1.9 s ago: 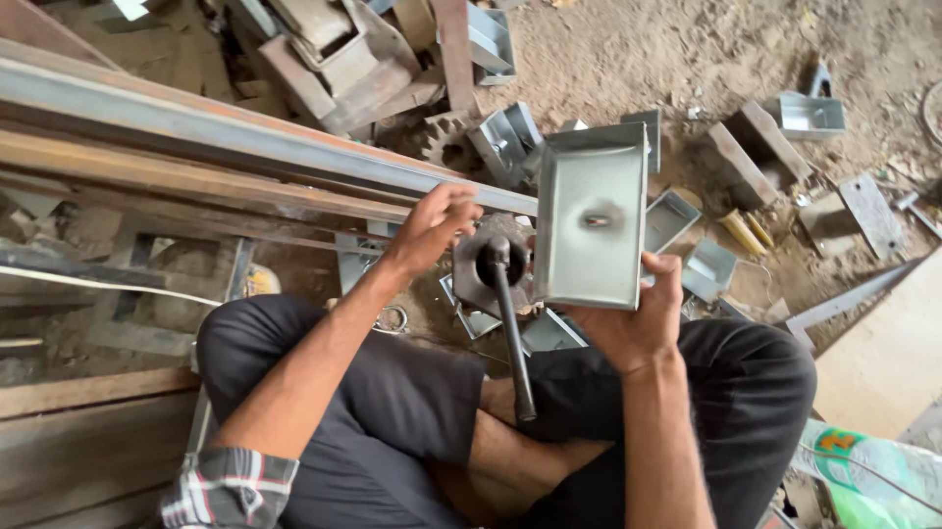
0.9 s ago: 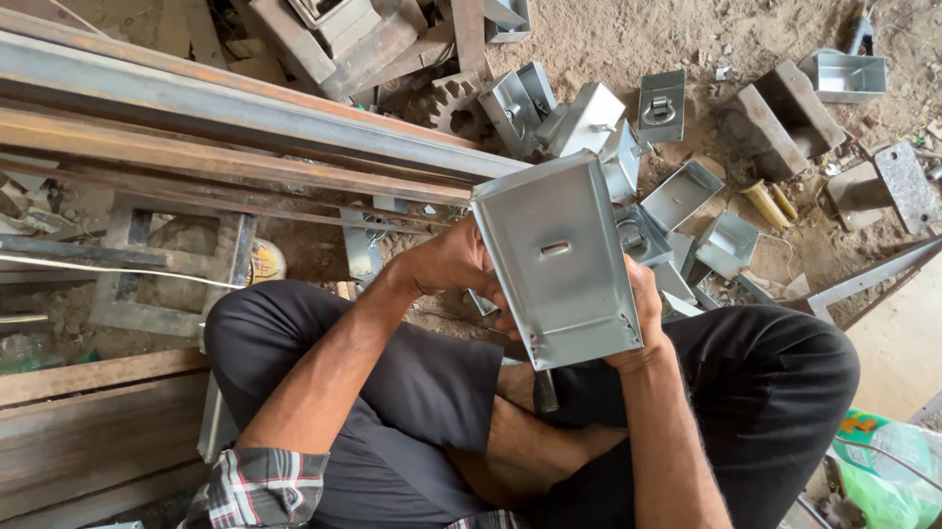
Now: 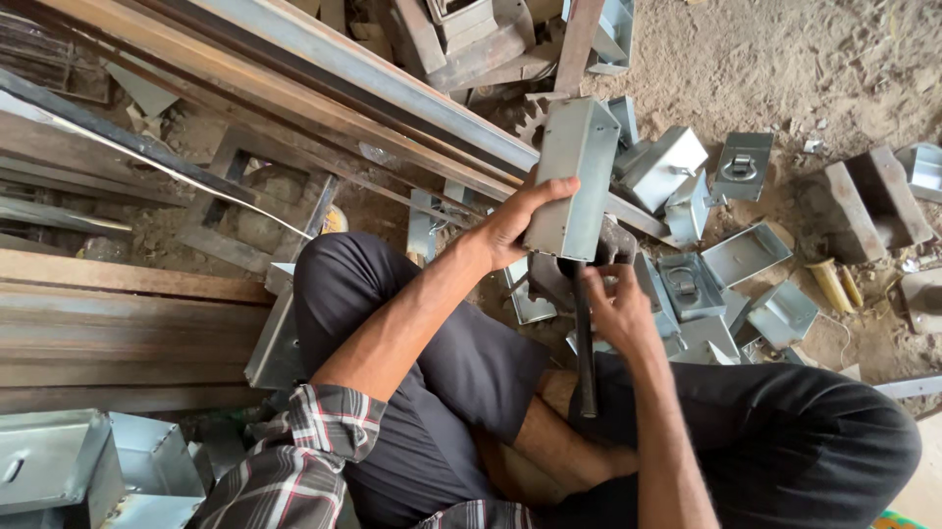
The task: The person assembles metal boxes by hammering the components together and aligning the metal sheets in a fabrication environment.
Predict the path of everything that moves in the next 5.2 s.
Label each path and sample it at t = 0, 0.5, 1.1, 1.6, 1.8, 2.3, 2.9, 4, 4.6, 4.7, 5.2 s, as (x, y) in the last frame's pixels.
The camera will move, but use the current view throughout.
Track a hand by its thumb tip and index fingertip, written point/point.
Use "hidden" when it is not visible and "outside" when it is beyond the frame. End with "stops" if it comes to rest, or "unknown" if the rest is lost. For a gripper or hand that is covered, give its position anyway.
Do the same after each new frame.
slotted sheet metal box: (574, 179) (556, 198) (590, 233) (600, 230) (599, 226) (608, 231) stops
steel hammer: (583, 323) (602, 312) (704, 294) (684, 285) (677, 279) (686, 257) (669, 253) (648, 274) (641, 268) (646, 274) (672, 268)
left hand: (572, 184)/(587, 175) (570, 210)/(566, 195) (566, 276)/(585, 196) (573, 254)/(586, 200) (593, 246)/(582, 197) (590, 248)/(588, 204) (587, 247)/(589, 204) (577, 223)/(578, 214) stops
right hand: (588, 271)/(604, 270) (583, 284)/(599, 261) (690, 291)/(722, 254) (663, 288)/(710, 251) (662, 280)/(708, 233) (670, 266)/(713, 212) (664, 259)/(704, 209) (642, 285)/(681, 241) (629, 279)/(666, 230) (633, 285)/(670, 238) (652, 286)/(704, 241)

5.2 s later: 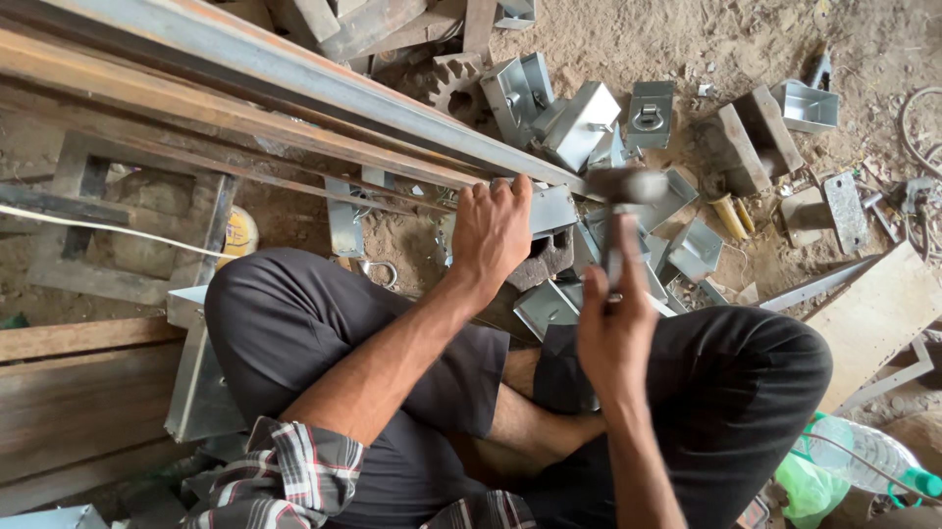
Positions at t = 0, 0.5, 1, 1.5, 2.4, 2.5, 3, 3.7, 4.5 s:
slotted sheet metal box: (539, 210) (535, 210) (536, 207) (541, 237) (560, 191) (558, 195) (546, 206) stops
steel hammer: (614, 250) (646, 281) (620, 312) (616, 320) (612, 320) (612, 319) (630, 319) (637, 326) (739, 227)
left hand: (509, 207)/(510, 193) (507, 209)/(506, 180) (548, 235)/(517, 174) (556, 269)/(523, 203) (571, 254)/(527, 148) (568, 259)/(523, 151) (554, 269)/(520, 153) (550, 265)/(511, 151) (547, 263)/(517, 153)
right hand: (595, 270)/(639, 218) (609, 298)/(661, 245) (610, 314)/(631, 272) (611, 313)/(631, 274) (606, 316)/(627, 279) (604, 315)/(625, 279) (625, 325)/(653, 277) (624, 340)/(652, 287) (703, 256)/(759, 187)

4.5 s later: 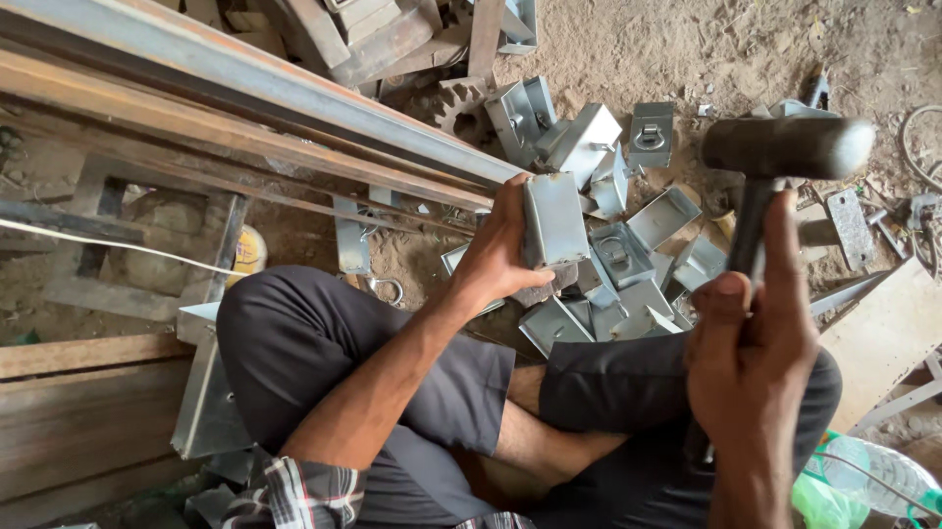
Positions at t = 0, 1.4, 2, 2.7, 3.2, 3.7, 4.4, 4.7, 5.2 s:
steel hammer: (748, 250) (631, 292) (661, 307) (611, 277) (594, 230) (633, 281) (592, 306) stops
right hand: (711, 279)/(768, 211) (620, 320)/(638, 249) (651, 335)/(669, 257) (601, 322)/(625, 242) (590, 279)/(609, 201) (630, 294)/(649, 239) (580, 307)/(591, 261) stops

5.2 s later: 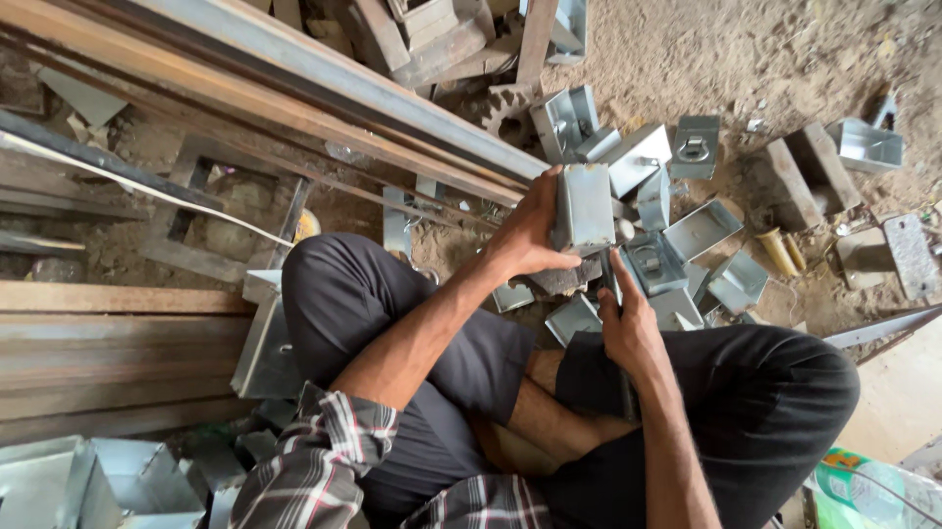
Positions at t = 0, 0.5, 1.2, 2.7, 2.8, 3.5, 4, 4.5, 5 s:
slotted sheet metal box: (584, 209) (586, 208) (558, 188) (577, 236) (577, 233) (568, 204) (565, 218) (561, 213) (560, 210)
steel hammer: (612, 291) (611, 284) (618, 286) (636, 265) (637, 262) (753, 243) (627, 265) (610, 250) (599, 255)
left hand: (579, 264)/(559, 162) (580, 267)/(559, 163) (502, 179)/(558, 181) (568, 184)/(552, 171) (576, 193)/(557, 165) (560, 259)/(582, 153) (530, 260)/(593, 168) (526, 258)/(588, 164) (523, 256)/(584, 162)
right hand: (603, 289)/(618, 247) (603, 291)/(618, 247) (603, 294)/(619, 247) (598, 279)/(617, 260) (601, 272)/(618, 254) (723, 238)/(728, 229) (630, 272)/(629, 259) (600, 259)/(610, 247) (592, 267)/(604, 255)

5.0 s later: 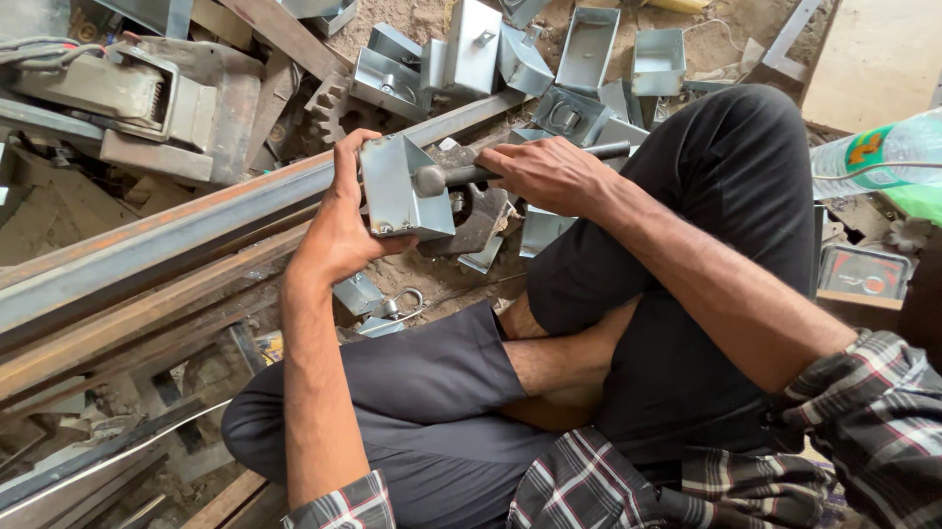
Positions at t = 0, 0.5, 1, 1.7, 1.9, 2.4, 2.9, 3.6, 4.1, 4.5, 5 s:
slotted sheet metal box: (403, 188) (407, 186) (407, 185) (406, 187) (406, 187) (404, 183) (420, 156) (437, 128) (437, 137) (426, 141) (435, 131)
steel hammer: (493, 170) (500, 180) (504, 195) (492, 180) (491, 177) (493, 160) (546, 89) (552, 88) (529, 74) (465, 184) (425, 200)
left hand: (419, 248)/(375, 133) (420, 245)/(378, 132) (420, 244)/(377, 131) (426, 246)/(380, 133) (426, 247)/(381, 134) (428, 239)/(344, 121) (427, 224)/(307, 132) (433, 182)/(323, 133) (478, 183)/(383, 128) (482, 171)/(377, 139) (484, 164)/(387, 130)
right hand: (496, 186)/(497, 165) (501, 195)/(504, 182) (508, 205)/(497, 191) (488, 198)/(487, 177) (491, 187)/(487, 170) (493, 174)/(495, 155) (522, 100)/(526, 102) (510, 116)/(532, 92) (506, 93)/(508, 87) (475, 196)/(430, 139) (443, 219)/(384, 173)

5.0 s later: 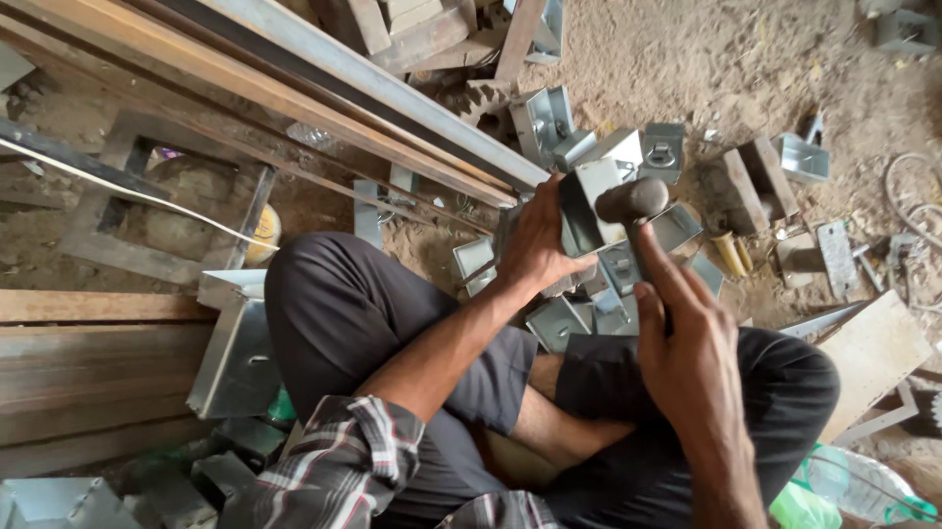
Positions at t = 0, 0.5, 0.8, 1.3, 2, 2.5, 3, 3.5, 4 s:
slotted sheet metal box: (592, 207) (598, 209) (600, 206) (592, 208) (577, 197) (560, 203) (543, 219) (563, 239) (542, 218)
steel hammer: (648, 264) (651, 249) (656, 221) (631, 245) (631, 280) (661, 331) (640, 311) (640, 310) (620, 318)
left hand: (595, 258)/(565, 173) (595, 260)/(567, 173) (593, 258)/(566, 172) (595, 254)/(567, 171) (586, 252)/(556, 166) (558, 251)/(577, 168) (539, 246)/(580, 187) (539, 248)/(563, 205) (548, 232)/(523, 200)
right hand: (641, 286)/(644, 223) (635, 266)/(642, 203) (646, 241)/(656, 175) (630, 264)/(634, 200) (627, 303)/(644, 244) (674, 301)/(660, 293) (650, 280)/(639, 287) (652, 277)/(641, 284) (630, 289)/(620, 288)

